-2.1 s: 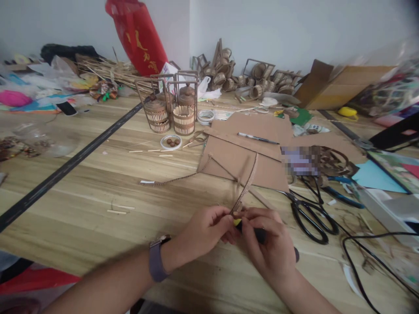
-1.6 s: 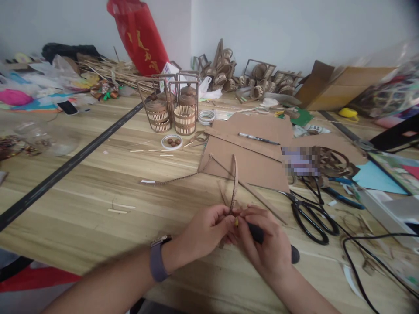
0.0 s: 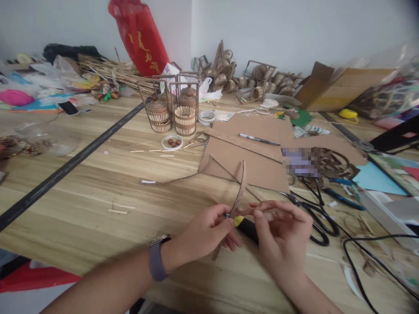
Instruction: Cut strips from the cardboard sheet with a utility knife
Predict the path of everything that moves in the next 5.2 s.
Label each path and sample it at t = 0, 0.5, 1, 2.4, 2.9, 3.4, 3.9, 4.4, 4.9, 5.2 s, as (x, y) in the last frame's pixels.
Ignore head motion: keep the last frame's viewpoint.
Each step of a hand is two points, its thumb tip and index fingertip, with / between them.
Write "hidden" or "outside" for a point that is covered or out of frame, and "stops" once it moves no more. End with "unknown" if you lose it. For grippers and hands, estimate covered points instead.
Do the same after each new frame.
curved corrugated cardboard strip: (236, 204) (234, 205) (240, 199) (177, 174) (166, 169) stops
straight cardboard strip: (249, 191) (249, 191) (249, 191) (244, 180) (283, 179) (261, 188) (260, 181) (258, 192) (232, 181) (223, 182)
thin brown paper layer: (248, 208) (274, 200) hidden hidden hidden hidden hidden hidden hidden hidden
left hand: (244, 219)/(243, 218) (239, 220)/(234, 224) (234, 215)/(234, 222) (176, 178)/(176, 179) (250, 218)/(247, 215) (256, 226)/(251, 238) (257, 231)/(233, 226) (254, 229)/(251, 232) (242, 210)/(240, 211) (243, 209)/(234, 210)
right hand: (255, 209)/(267, 206) (278, 192)/(295, 187) (355, 182)/(357, 169) (264, 199)/(264, 204) (270, 201)/(258, 200) (252, 205)/(248, 214) (249, 208)/(245, 216) (252, 209)/(247, 218) (250, 218)/(244, 219) (244, 224)/(240, 222)

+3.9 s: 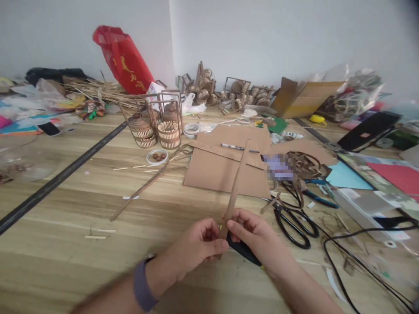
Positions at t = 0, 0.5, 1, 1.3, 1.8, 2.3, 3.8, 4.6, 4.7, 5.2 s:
straight cardboard strip: (235, 191) (233, 202) (209, 192) (201, 195) (200, 196) (208, 202) (234, 205) (243, 184) (239, 187) (224, 201)
left hand: (235, 242)/(216, 239) (229, 241)/(233, 244) (217, 222)/(220, 222) (218, 221)/(215, 222) (220, 222)/(213, 225) (221, 223)/(216, 232) (223, 248)/(215, 258) (226, 229)/(221, 247) (226, 227)/(221, 246) (227, 240)/(217, 257)
right hand: (225, 219)/(226, 228) (229, 220)/(228, 229) (229, 229)/(224, 231) (223, 236)/(219, 235) (226, 234)/(220, 238) (226, 236)/(223, 243) (236, 237)/(237, 249) (226, 238)/(222, 227) (225, 237)/(221, 226) (233, 234)/(225, 237)

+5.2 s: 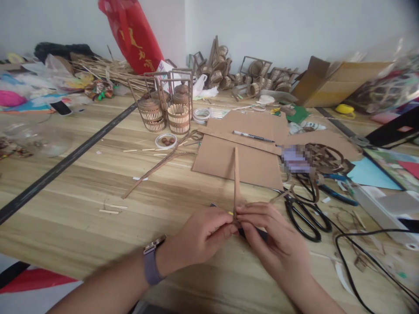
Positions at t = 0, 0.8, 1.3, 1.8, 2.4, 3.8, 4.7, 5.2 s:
straight cardboard strip: (237, 188) (235, 184) (239, 181) (232, 189) (233, 179) (235, 186) (232, 187) (232, 194)
left hand: (237, 225)/(225, 241) (239, 220)/(233, 236) (239, 220)/(228, 237) (237, 226)/(235, 243) (240, 216)/(235, 232) (241, 219)/(237, 244) (237, 215)/(238, 234) (240, 226)/(242, 246)
right hand: (244, 221)/(237, 222) (240, 223)/(232, 220) (236, 224)/(231, 221) (246, 216)/(238, 221) (234, 220)/(227, 216) (239, 220)/(232, 218) (234, 222)/(231, 218) (244, 215)/(238, 217)

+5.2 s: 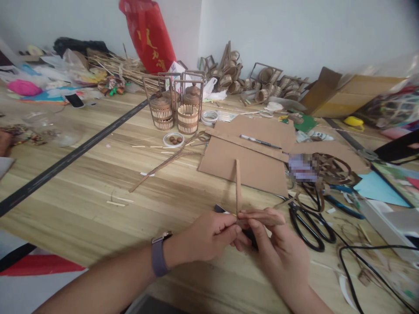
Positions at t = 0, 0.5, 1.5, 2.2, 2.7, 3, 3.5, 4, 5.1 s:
straight cardboard strip: (239, 196) (236, 193) (239, 193) (238, 205) (235, 201) (239, 205) (233, 203) (238, 203) (239, 215)
left hand: (246, 227)/(246, 248) (248, 219)/(248, 234) (247, 218)/(246, 236) (243, 233)/(248, 243) (240, 220)/(239, 235) (237, 229)/(241, 246) (245, 216)/(242, 232) (234, 223)/(241, 237) (249, 230)/(243, 250)
right hand: (251, 217)/(245, 219) (239, 224)/(237, 220) (240, 224)/(237, 219) (256, 216)/(247, 217) (242, 222)/(236, 220) (253, 216)/(245, 216) (239, 222)/(235, 218) (246, 221)/(239, 219) (258, 213)/(248, 214)

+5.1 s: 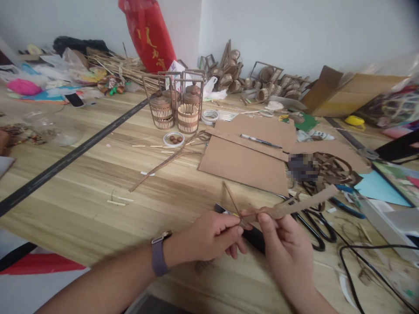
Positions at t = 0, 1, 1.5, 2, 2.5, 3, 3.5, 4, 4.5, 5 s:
left hand: (249, 230)/(243, 250) (251, 223)/(245, 237) (249, 222)/(240, 240) (250, 223)/(246, 231) (246, 230)/(238, 244) (246, 216)/(247, 227) (249, 226)/(241, 240) (247, 216)/(242, 229) (246, 216)/(242, 229) (247, 216)/(240, 233)
right hand: (259, 213)/(249, 214) (251, 218)/(244, 217) (246, 220)/(241, 217) (247, 224)/(241, 219) (251, 217)/(244, 214) (240, 224)/(238, 218) (257, 215)/(253, 218) (239, 220)/(235, 216) (251, 217)/(247, 217) (244, 216)/(243, 212)

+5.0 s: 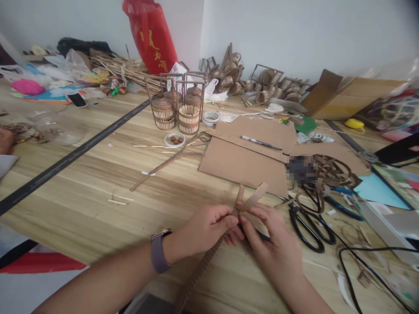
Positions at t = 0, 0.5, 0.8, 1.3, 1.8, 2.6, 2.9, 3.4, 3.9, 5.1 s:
straight cardboard strip: (235, 215) (236, 216) (237, 216) (237, 218) (239, 221) (242, 226) (238, 218) stops
left hand: (246, 216)/(239, 233) (241, 217)/(235, 232) (239, 220)/(231, 235) (241, 225)/(233, 237) (242, 228)/(236, 242) (244, 233)/(237, 246) (243, 219)/(236, 232) (237, 222)/(233, 237) (232, 221)/(233, 234) (234, 217)/(231, 233)
right hand: (244, 216)/(243, 213) (242, 217)/(238, 211) (242, 219)/(236, 224) (240, 219)/(232, 220) (244, 220)/(238, 222) (251, 222)/(245, 223) (246, 224)/(238, 217) (245, 219)/(239, 215) (240, 222)/(233, 218) (242, 218)/(239, 220)

